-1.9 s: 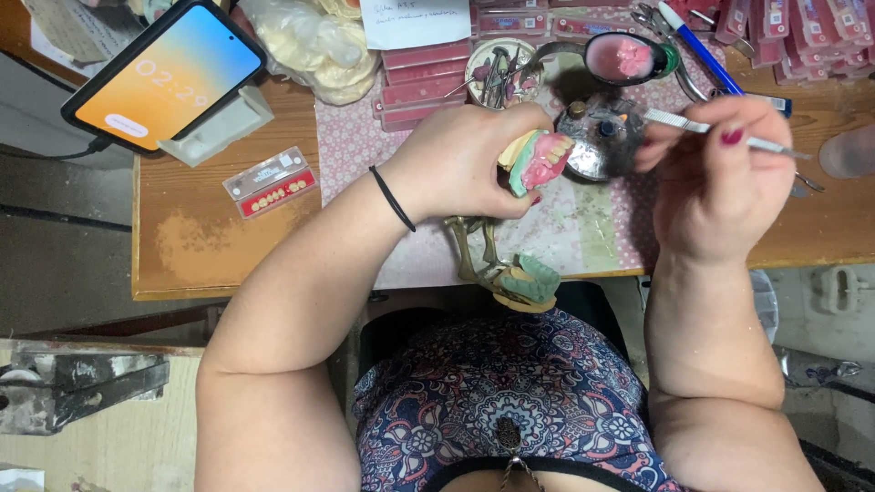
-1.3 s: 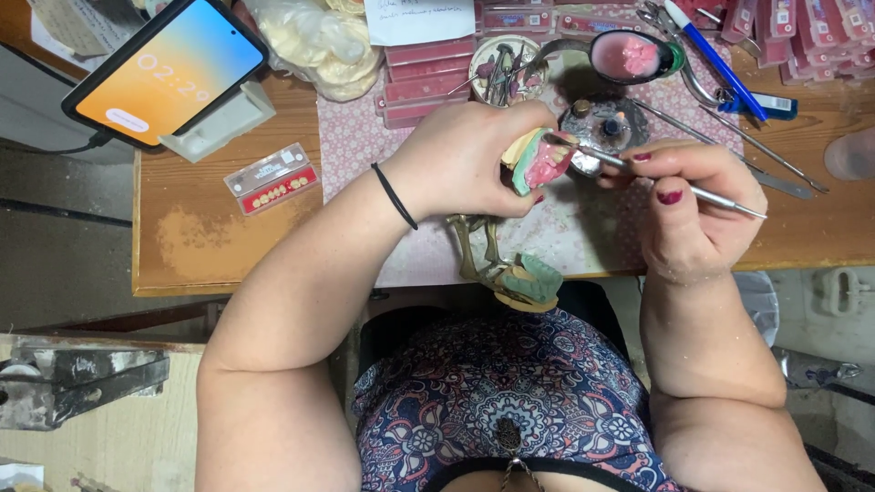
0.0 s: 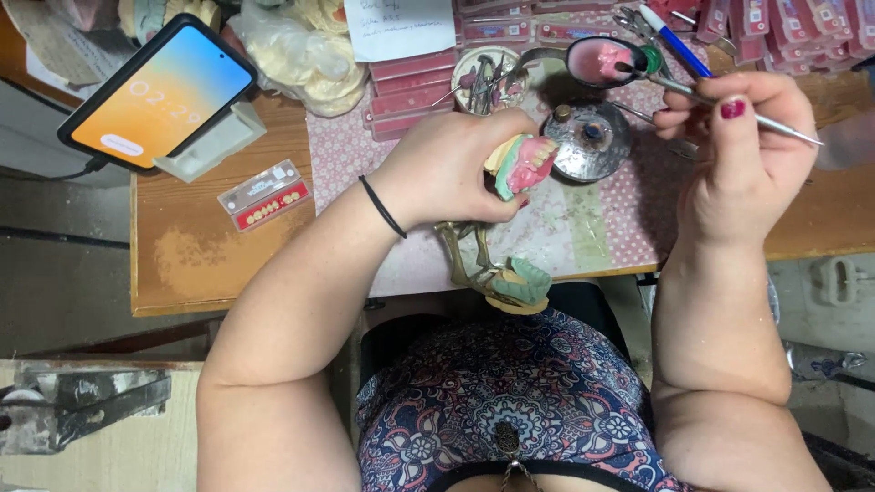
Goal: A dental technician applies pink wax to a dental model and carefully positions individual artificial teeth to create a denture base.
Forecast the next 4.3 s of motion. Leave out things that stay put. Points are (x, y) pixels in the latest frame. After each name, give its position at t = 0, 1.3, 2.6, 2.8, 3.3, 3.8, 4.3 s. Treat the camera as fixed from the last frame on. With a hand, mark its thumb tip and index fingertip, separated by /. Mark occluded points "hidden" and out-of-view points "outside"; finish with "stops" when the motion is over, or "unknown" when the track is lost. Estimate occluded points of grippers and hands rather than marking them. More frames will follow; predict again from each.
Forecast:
hinged articulator with dental casts and pink wax denture: (521, 167) (514, 162) (516, 211) (516, 213) (516, 211) (517, 211) (517, 171)
double-ended metal wax carver: (719, 105) (624, 191) (595, 199) (593, 201) (592, 200) (593, 200) (610, 207)
left hand: (517, 202)/(530, 138) (511, 195)/(524, 132) (489, 205)/(500, 173) (485, 205)/(500, 174) (486, 205)/(499, 172) (480, 205)/(501, 171) (515, 192)/(515, 127)
right hand: (728, 93)/(713, 92) (536, 282)/(606, 241) (540, 240)/(594, 218) (539, 238)/(594, 218) (539, 238)/(591, 219) (542, 237)/(593, 220) (552, 255)/(602, 233)

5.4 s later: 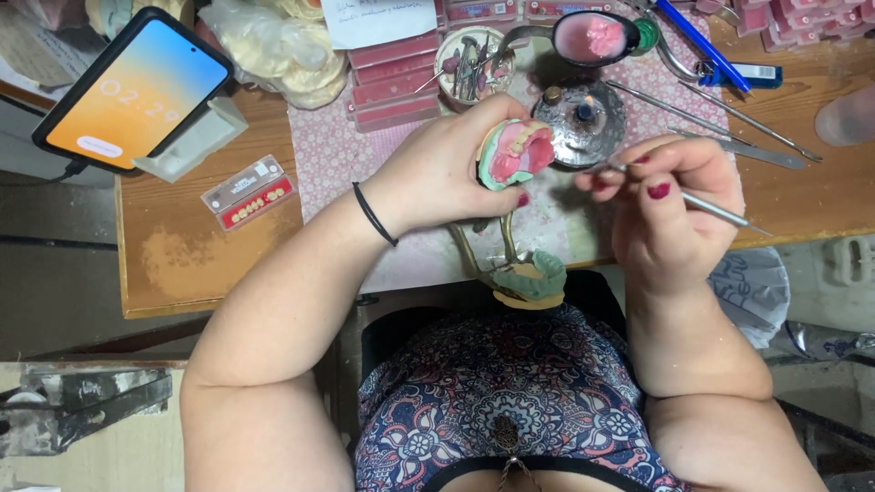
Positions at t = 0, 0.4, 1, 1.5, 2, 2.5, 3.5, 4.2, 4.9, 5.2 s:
double-ended metal wax carver: (677, 193) (627, 205) (629, 207) (621, 205) (602, 185) (591, 199) (573, 217) (575, 211) (586, 210) (593, 210)
right hand: (653, 177)/(641, 168) (611, 193)/(595, 189) (607, 196)/(590, 191) (590, 192)/(569, 194) (586, 179)/(569, 181) (572, 197)/(559, 195) (558, 215)/(542, 210) (554, 209)/(539, 208) (568, 208)/(553, 207) (578, 208)/(566, 204)

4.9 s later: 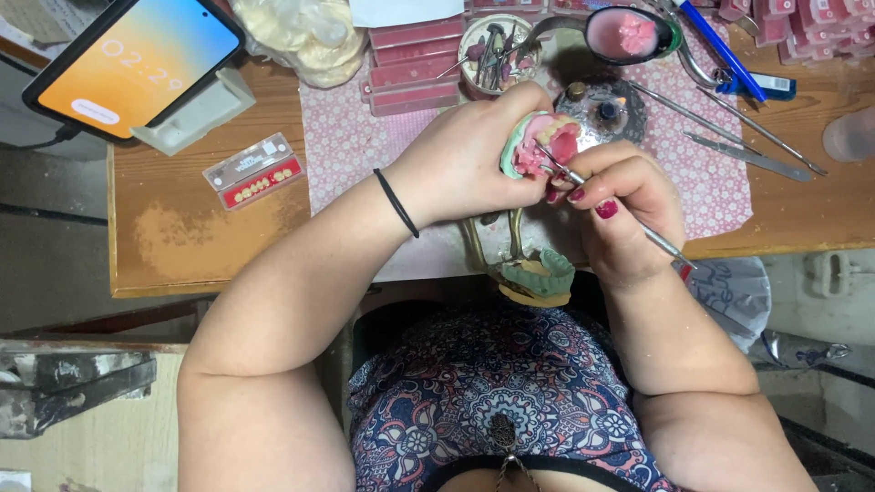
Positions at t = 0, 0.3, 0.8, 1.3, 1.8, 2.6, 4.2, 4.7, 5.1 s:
hinged articulator with dental casts and pink wax denture: (537, 148) (539, 148) (540, 143) (540, 144) (541, 150) (519, 219) (548, 144) stops
double-ended metal wax carver: (617, 205) (624, 205) (608, 196) (616, 214) (606, 165) (545, 162) hidden hidden hidden
left hand: (540, 187)/(544, 124) (543, 187)/(547, 119) (544, 188)/(548, 114) (541, 189)/(549, 115) (556, 191)/(577, 116) (555, 176)/(549, 147) (552, 190)/(553, 118) stops
right hand: (599, 202)/(581, 201) (610, 202)/(594, 199) (602, 186)/(587, 191) (582, 197)/(562, 200) (550, 192)/(581, 158) (507, 128)/(528, 153) unknown

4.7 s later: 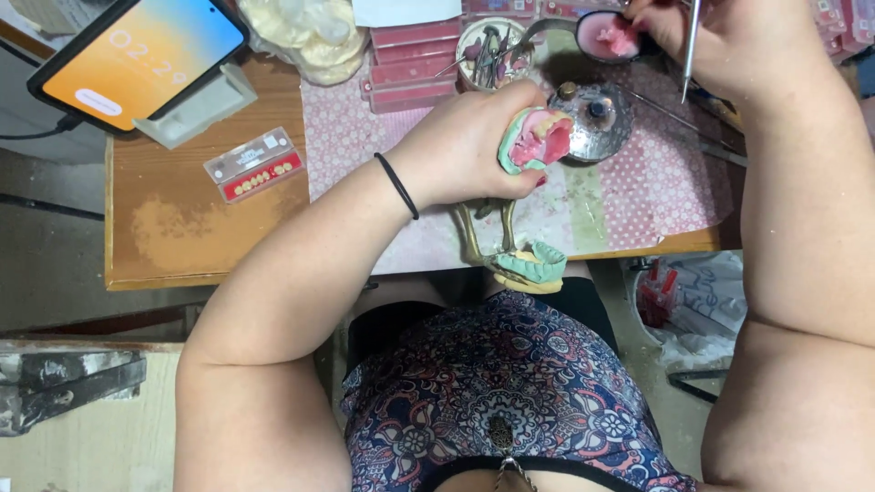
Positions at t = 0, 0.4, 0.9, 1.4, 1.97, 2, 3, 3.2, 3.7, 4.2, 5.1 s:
hinged articulator with dental casts and pink wax denture: (535, 142) (536, 139) (530, 135) (531, 135) (528, 137) (529, 137) (534, 135) (531, 135) (535, 133) (537, 134) (511, 213)
double-ended metal wax carver: hidden hidden (610, 196) (581, 191) (595, 187) (595, 187) (597, 191) (597, 191) (581, 190) (632, 168) (525, 138)
left hand: (539, 184)/(542, 114) (540, 183)/(541, 113) (535, 177)/(537, 102) (530, 175)/(535, 106) (534, 176)/(536, 100) (534, 176)/(536, 103) (536, 176)/(536, 114) (533, 176)/(538, 113) (540, 182)/(537, 111) (540, 176)/(539, 118) (548, 160)/(546, 134)

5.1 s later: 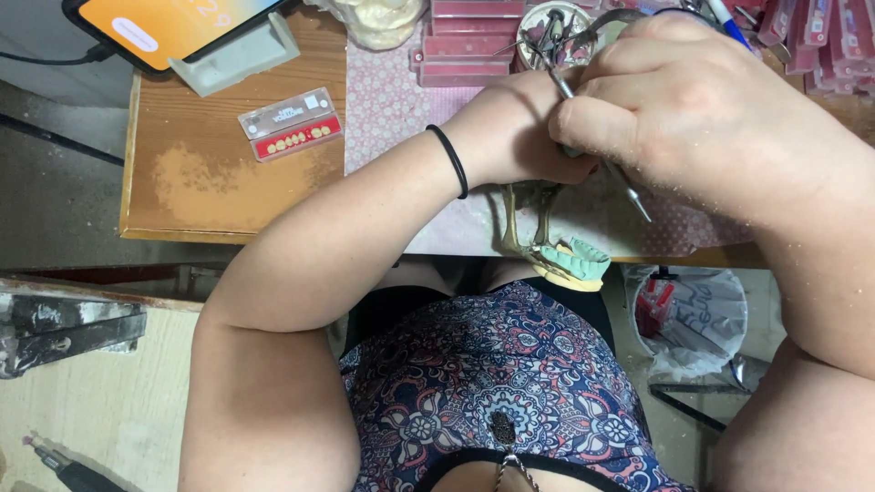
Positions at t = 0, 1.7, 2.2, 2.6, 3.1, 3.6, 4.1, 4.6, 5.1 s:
hinged articulator with dental casts and pink wax denture: (547, 208) (584, 130) (580, 131) (580, 131) (579, 130) (573, 133) (570, 131) (568, 130) (576, 134)
double-ended metal wax carver: (592, 130) (778, 16) (792, 32) (790, 34) (788, 36) (741, 104) (705, 156) (712, 161) (712, 161)
plastic alcohol torch bottle: (861, 165) (861, 165) (861, 165) (861, 165) (861, 165) (861, 165) (861, 165) (861, 165) (663, 195)
left hand: (594, 158)/(593, 132) (585, 176)/(588, 119) (582, 176)/(585, 117) (580, 178)/(581, 120) (581, 178)/(584, 117) (578, 180)/(587, 117) (580, 177)/(565, 136) stops
right hand: (563, 113)/(577, 126) (729, 11)/(691, 8) (717, 5)/(716, 14) unknown

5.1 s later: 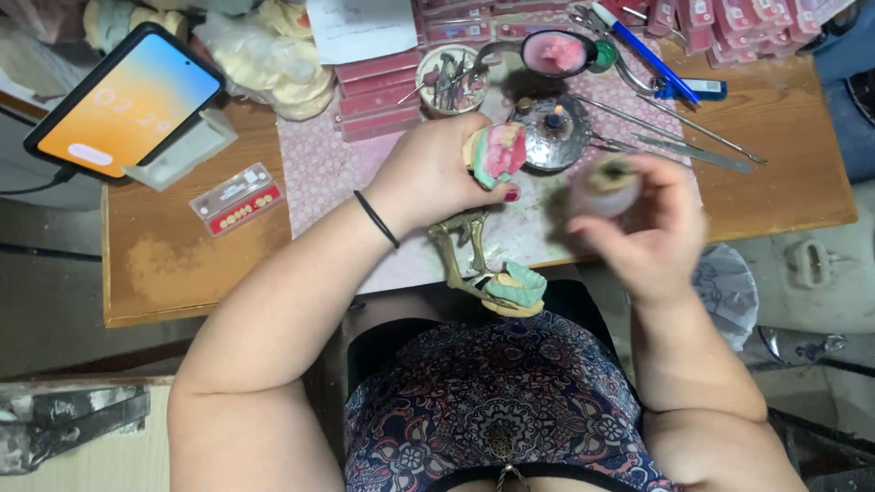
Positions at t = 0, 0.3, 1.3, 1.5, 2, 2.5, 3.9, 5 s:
plastic alcohol torch bottle: (604, 191) (549, 200) (552, 195) (546, 195) (841, 120) (819, 132) stops
flat steel scalpel: (694, 153) (694, 153) (694, 153) (694, 153) (694, 153) (694, 153) (538, 169) (524, 155)
left hand: (513, 197)/(491, 161) (507, 199)/(495, 150) (505, 201)/(497, 147) (504, 201)/(496, 148) (510, 199)/(491, 162) (508, 195)/(486, 161) (511, 191)/(493, 142) (506, 195)/(489, 141)
right hand: (575, 219)/(633, 160) (524, 228)/(568, 173) (540, 224)/(576, 162) (533, 227)/(567, 169) (818, 127)/outside (789, 150)/(786, 153) (524, 183)/(550, 193) (508, 168)/(546, 177)

